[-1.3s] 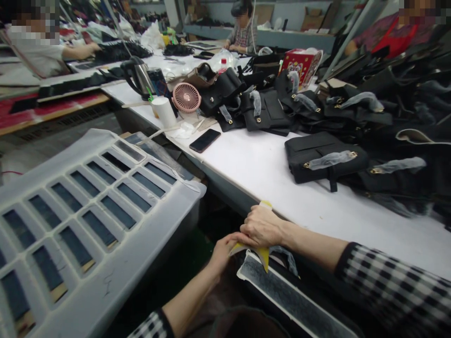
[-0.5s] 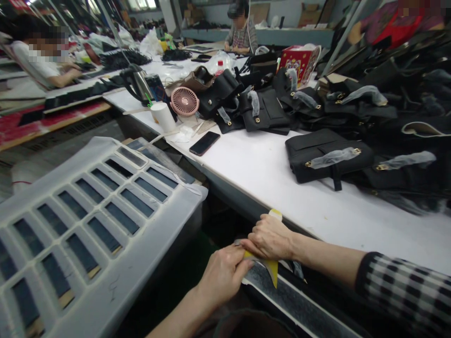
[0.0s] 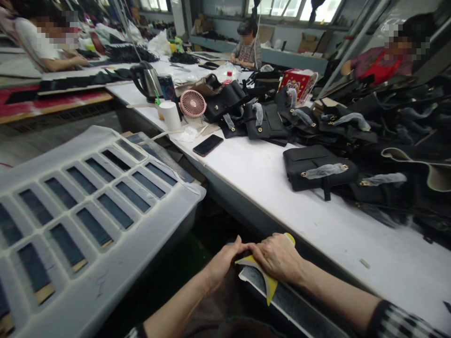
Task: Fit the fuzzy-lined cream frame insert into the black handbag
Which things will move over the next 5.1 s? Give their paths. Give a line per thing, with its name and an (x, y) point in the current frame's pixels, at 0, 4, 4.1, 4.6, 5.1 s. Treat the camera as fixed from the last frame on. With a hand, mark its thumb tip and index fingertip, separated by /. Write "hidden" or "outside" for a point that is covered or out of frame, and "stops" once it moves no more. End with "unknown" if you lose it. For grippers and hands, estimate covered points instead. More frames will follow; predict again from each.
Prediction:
yellow scraper tool with taped handle: (268, 275) (233, 291) (234, 295) (241, 300) (248, 307)
black handbag with cream-edged fuzzy insert: (292, 308) (299, 301) (301, 302) (304, 309) (310, 314)
right hand: (251, 247)/(260, 259) (240, 263)/(222, 267) (241, 264)/(222, 268) (246, 269)/(223, 272) (248, 274)/(225, 277)

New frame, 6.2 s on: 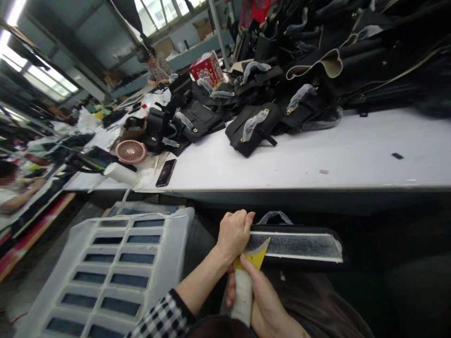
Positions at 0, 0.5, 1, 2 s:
yellow scraper tool with taped handle: (246, 280) (246, 289) (334, 165) (326, 157)
black handbag with cream-edged fuzzy insert: (295, 248) (292, 252) (280, 249) (272, 246)
left hand: (252, 214)/(248, 227) (250, 207)/(252, 211) (227, 252)/(227, 229) (230, 235)/(232, 224)
right hand: (239, 256)/(229, 272) (239, 281)/(239, 296) (333, 172)/(337, 173) (338, 231)/(322, 223)

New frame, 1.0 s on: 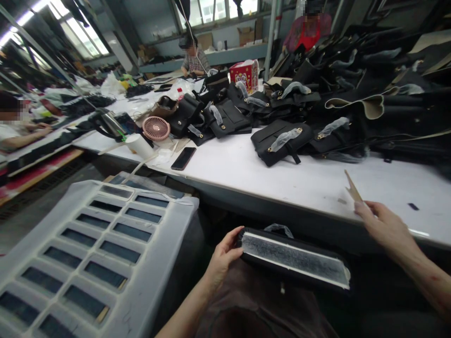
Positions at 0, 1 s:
black handbag with cream-edged fuzzy insert: (295, 260) (284, 256)
left hand: (241, 249)/(241, 228) (246, 234)/(246, 225)
right hand: (355, 203)/(355, 206) (355, 258)/(336, 247)

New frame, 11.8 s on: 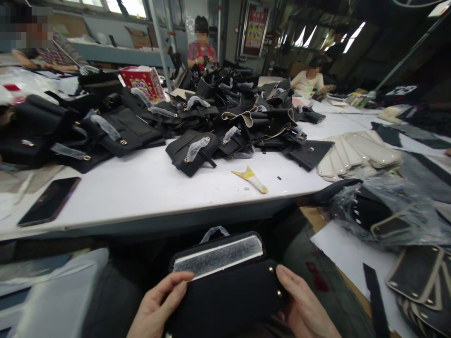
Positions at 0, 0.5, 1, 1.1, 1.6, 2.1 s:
black base panel with gold studs: (225, 300) (224, 259) (221, 257) (221, 257) (224, 255) (217, 258)
left hand: (188, 279)/(190, 271) (180, 269)/(174, 276) (173, 263)/(167, 280) (173, 263)/(167, 279) (175, 261)/(167, 279) (178, 261)/(168, 280)
right hand: (275, 268)/(269, 275) (261, 238)/(261, 241) (254, 234)/(259, 243) (254, 234)/(259, 244) (255, 235)/(260, 243) (255, 232)/(263, 243)

